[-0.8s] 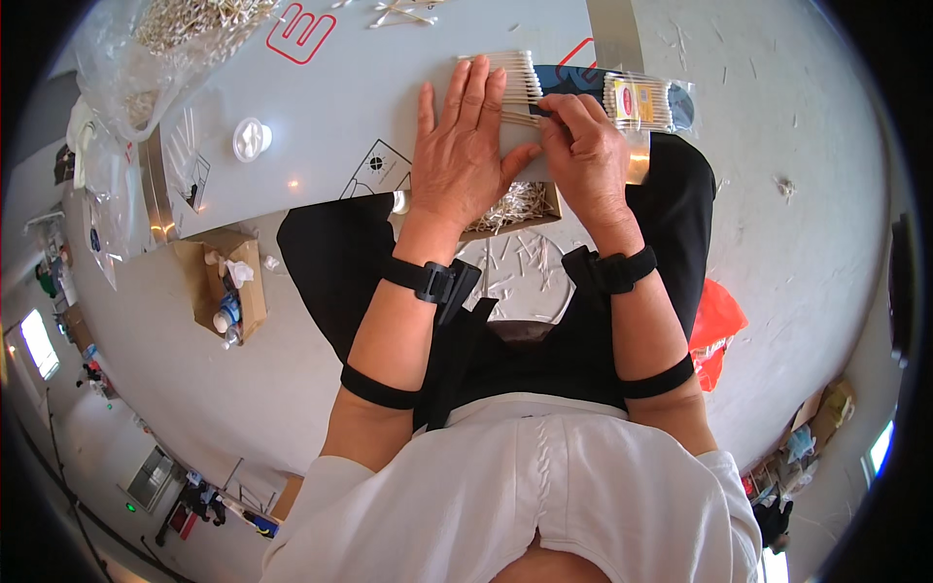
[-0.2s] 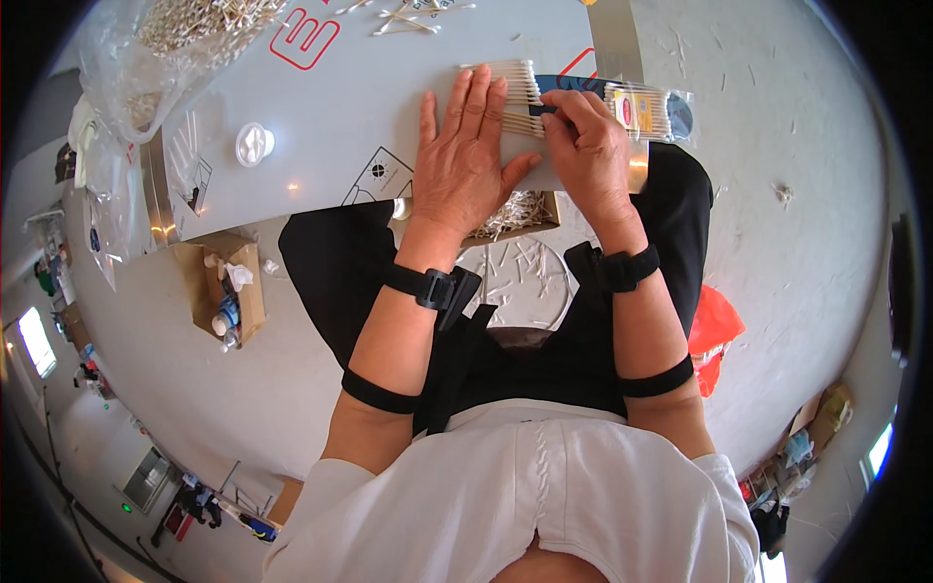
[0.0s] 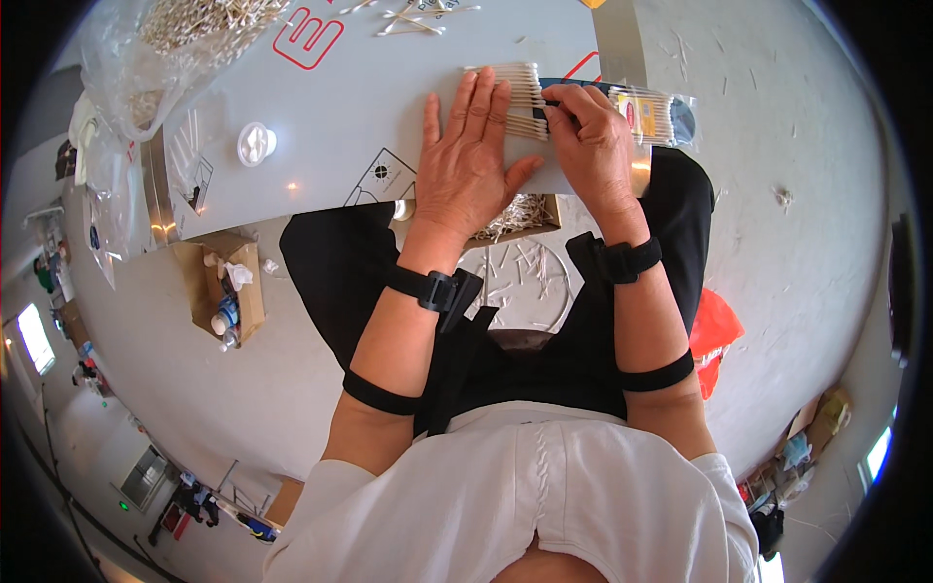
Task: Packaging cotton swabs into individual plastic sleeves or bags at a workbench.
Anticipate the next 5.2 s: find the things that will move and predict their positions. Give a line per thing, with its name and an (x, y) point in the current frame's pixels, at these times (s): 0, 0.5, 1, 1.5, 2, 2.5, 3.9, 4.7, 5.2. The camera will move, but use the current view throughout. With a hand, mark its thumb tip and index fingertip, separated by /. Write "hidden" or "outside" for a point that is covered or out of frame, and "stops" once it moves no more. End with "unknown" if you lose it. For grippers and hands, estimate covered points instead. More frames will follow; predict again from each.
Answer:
row of wooden cotton swabs: (515, 99) (515, 101) (513, 101) (515, 104) (514, 110) (513, 111) hidden (589, 108) (600, 109)
clear swab packet with yellow label: (647, 117) (647, 117) (647, 117) (647, 117) (647, 117) (647, 117) (647, 114) (643, 117) (628, 115)
right hand: (552, 107)/(550, 95) (547, 108)/(545, 99) (546, 104)/(543, 94) (546, 88)/(543, 82) (540, 84)/(530, 76) (542, 139)/(530, 84) (610, 131)/(644, 74) (628, 123)/(657, 77) (659, 88)/(639, 82)

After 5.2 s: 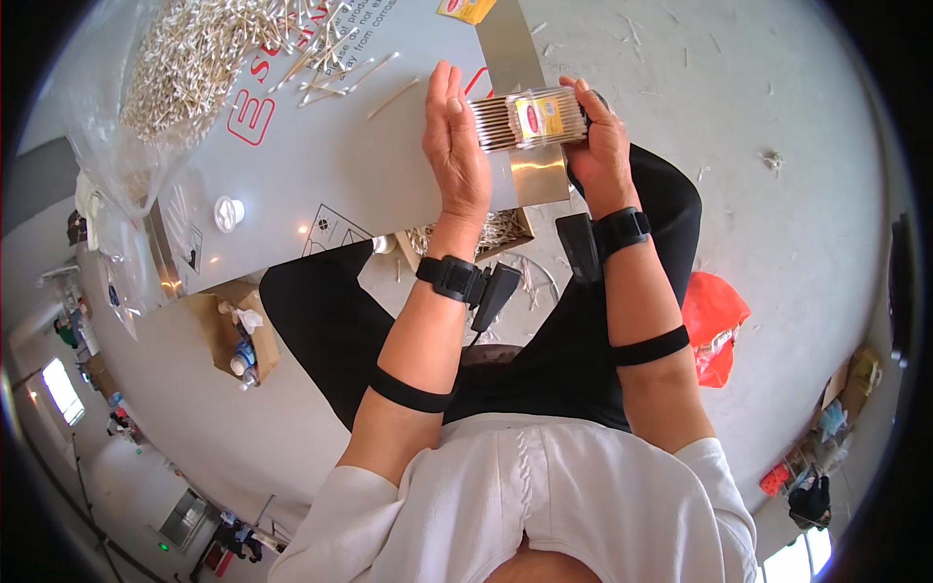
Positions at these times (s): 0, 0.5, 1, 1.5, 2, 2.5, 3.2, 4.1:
row of wooden cotton swabs: (500, 122) (539, 117) hidden hidden hidden hidden hidden hidden
dark blue guide strip: (520, 125) (513, 124) (504, 120) stops
single wooden cotton swab: (394, 98) (394, 98) (394, 98) (393, 110) (392, 150) (392, 150) (423, 131) hidden
small bunch of loose cotton swabs: (327, 79) (327, 79) (327, 79) (345, 73) (401, 119) (401, 117) (406, 119) (385, 130)
left hand: (466, 104)/(440, 65) (492, 92)/(485, 56) (356, 126)/(340, 106) (339, 89)/(317, 62) (390, 130)/(385, 114) (385, 98)/(380, 88) (438, 143)/(388, 92) (331, 139)/(315, 115)
right hand: (580, 79)/(561, 78) (577, 82)/(560, 81) (545, 102)/(550, 82) (436, 107)/(425, 92) (425, 147)/(424, 140) (423, 145)/(426, 135) (468, 108)/(466, 98) (473, 85)/(462, 56)

